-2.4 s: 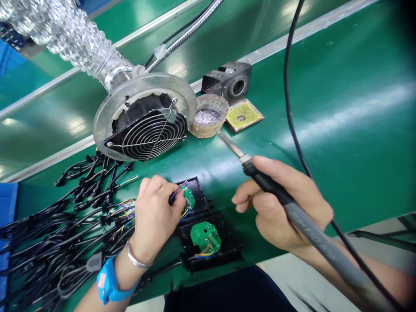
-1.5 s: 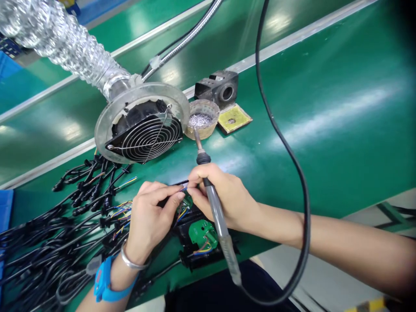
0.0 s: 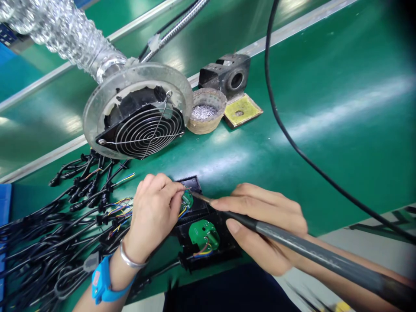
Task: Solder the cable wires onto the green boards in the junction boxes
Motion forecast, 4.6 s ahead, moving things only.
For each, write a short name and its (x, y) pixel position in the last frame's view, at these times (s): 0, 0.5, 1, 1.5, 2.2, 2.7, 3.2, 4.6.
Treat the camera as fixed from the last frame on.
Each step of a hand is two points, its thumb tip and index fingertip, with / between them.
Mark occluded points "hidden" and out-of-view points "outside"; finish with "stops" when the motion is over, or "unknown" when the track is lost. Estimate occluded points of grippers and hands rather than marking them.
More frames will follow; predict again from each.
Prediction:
soldering iron: (270, 231) (258, 251) (297, 259) (244, 228) (279, 240) (269, 242) (268, 242) (237, 227)
left hand: (180, 191)/(184, 190) (181, 191)/(184, 190) (181, 191)/(184, 191) (182, 196)/(186, 191) (179, 195)/(186, 194) (179, 196)/(187, 193) (179, 195)/(187, 195) (173, 211)/(181, 202)
right hand: (234, 216)/(212, 207) (231, 228)/(209, 220) (255, 233)/(236, 220) (215, 206)/(207, 199) (241, 215)/(227, 197) (237, 225)/(220, 213) (238, 227)/(220, 216) (209, 218)/(205, 200)

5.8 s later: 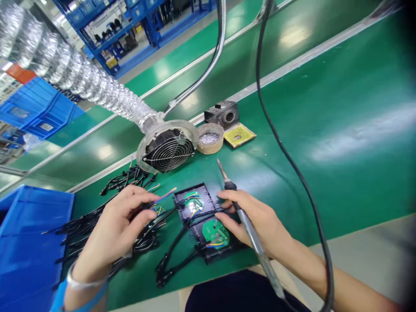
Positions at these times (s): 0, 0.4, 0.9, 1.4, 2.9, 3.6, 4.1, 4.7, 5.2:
soldering iron: (244, 218) (243, 219) (243, 220) (247, 220) (267, 221) (254, 222) (258, 226) (255, 227) (307, 231)
long bundled black cable: hidden hidden hidden (47, 196) (142, 244) (140, 244) (146, 239) stops
black cable with colored wire ends: (142, 208) (130, 184) (112, 200) hidden hidden hidden hidden hidden hidden
left hand: (142, 207)/(147, 197) (130, 184)/(133, 177) (113, 192)/(110, 188) (75, 211)/(84, 202) (217, 214)/(210, 220) (218, 214)/(212, 219) (219, 214)/(215, 221) (215, 228)/(216, 234) (214, 223)/(215, 228)
right hand: (223, 211)/(220, 196) (220, 214)/(218, 199) (219, 214)/(218, 199) (220, 213)/(218, 198) (226, 213)/(229, 196) (225, 214)/(222, 208) (230, 216)/(223, 208) (226, 221)/(218, 220) (259, 214)/(249, 205)

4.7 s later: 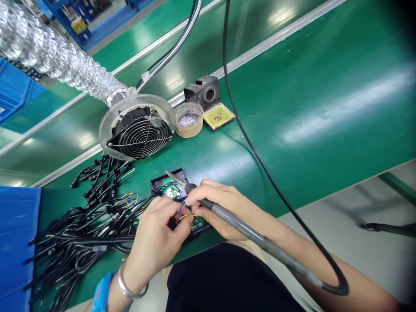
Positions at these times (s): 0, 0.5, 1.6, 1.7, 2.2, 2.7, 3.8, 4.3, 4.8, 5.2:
soldering iron: (221, 211) (264, 212) (222, 214) (228, 206) (285, 217) (258, 214) (279, 214) (293, 202) (291, 200) (295, 215)
long bundled black cable: (107, 239) (112, 237) (115, 236) stops
left hand: (186, 215)/(187, 221) (186, 210)/(187, 215) (189, 211)/(185, 219) (189, 210)/(184, 217) (188, 207)/(184, 217) (188, 206)/(185, 216) (187, 207)/(186, 214) (187, 207)/(185, 215) (190, 208)/(189, 210) (187, 205)/(189, 208)
right hand: (195, 208)/(187, 208) (225, 198)/(215, 192) (199, 204)/(186, 204) (204, 198)/(192, 194) (251, 219)/(238, 213) (232, 214)/(218, 213) (250, 219)/(234, 212) (259, 201)/(253, 182) (254, 194)/(251, 178) (259, 213)/(246, 198)

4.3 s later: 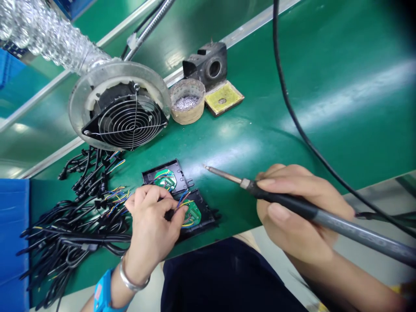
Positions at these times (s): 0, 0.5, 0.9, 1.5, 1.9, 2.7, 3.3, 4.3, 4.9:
soldering iron: (322, 217) (317, 213) (322, 234) (273, 238) (269, 230) (273, 232) (323, 234) (256, 214) (232, 220)
long bundled black cable: (94, 237) (95, 237) (96, 237) (99, 235) (102, 232) (103, 231) (102, 233) (99, 239) (95, 242)
left hand: (181, 204)/(179, 213) (184, 206)/(183, 207) (182, 202)/(183, 206) (184, 198)/(185, 204) (183, 198)/(184, 206) (183, 198)/(183, 205) (184, 198)/(183, 204) (187, 203)/(185, 199) (185, 202)/(186, 201)
right hand: (268, 207)/(266, 187) (262, 198)/(262, 180) (267, 223)/(254, 207) (238, 228)/(222, 223) (235, 221)/(219, 218) (237, 223)/(223, 218) (268, 219)/(255, 205) (220, 195)/(217, 188) (203, 203)/(198, 191)

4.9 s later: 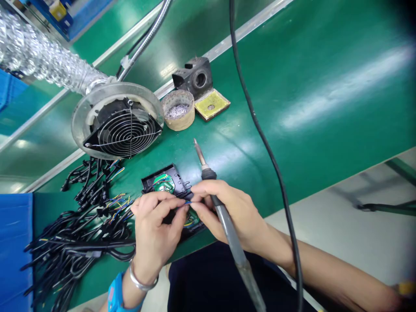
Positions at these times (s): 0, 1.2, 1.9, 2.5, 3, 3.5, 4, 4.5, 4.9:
soldering iron: (224, 217) (215, 225) (285, 241) (247, 227) (248, 241) (269, 229) (234, 224) (248, 231) (274, 248)
left hand: (182, 204)/(184, 203) (180, 209)/(186, 213) (177, 202)/(180, 207) (177, 202)/(180, 206) (178, 201)/(180, 206) (178, 202)/(180, 206) (178, 207)/(183, 207) (181, 205)/(186, 206) (179, 205)/(185, 210)
right hand: (197, 203)/(191, 192) (196, 214)/(185, 206) (245, 227)/(219, 203) (226, 221)/(206, 214) (227, 227)/(210, 226) (237, 214)/(223, 196) (209, 210)/(199, 203) (221, 210)/(204, 199) (240, 234)/(219, 225)

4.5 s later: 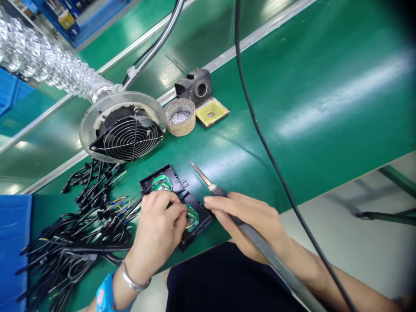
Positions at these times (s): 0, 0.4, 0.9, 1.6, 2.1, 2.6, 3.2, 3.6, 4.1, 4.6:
soldering iron: (248, 231) (272, 248) (263, 240) (269, 266) (297, 211) (275, 95) (224, 101) (217, 109) stops
long bundled black cable: (96, 248) (95, 247) (96, 245) (96, 245) (88, 251) (82, 257) (72, 266) (64, 275) (85, 259) (314, 222)
left hand: (182, 208)/(187, 209) (180, 209)/(186, 214) (181, 209)/(185, 214) (181, 208)/(183, 214) (179, 209)/(183, 216) (177, 210)/(182, 218) (172, 220)/(179, 214) (69, 276)/(62, 277) (115, 295)/(121, 304) (133, 271)/(138, 268)
right hand: (221, 213)/(206, 201) (241, 237)/(220, 227) (237, 232)/(217, 225) (240, 243)/(222, 239) (249, 195)/(233, 186) (235, 102)/(230, 89) (204, 119)/(207, 99) (133, 251)/(139, 250) (99, 267)/(113, 251) (281, 225)/(260, 227)

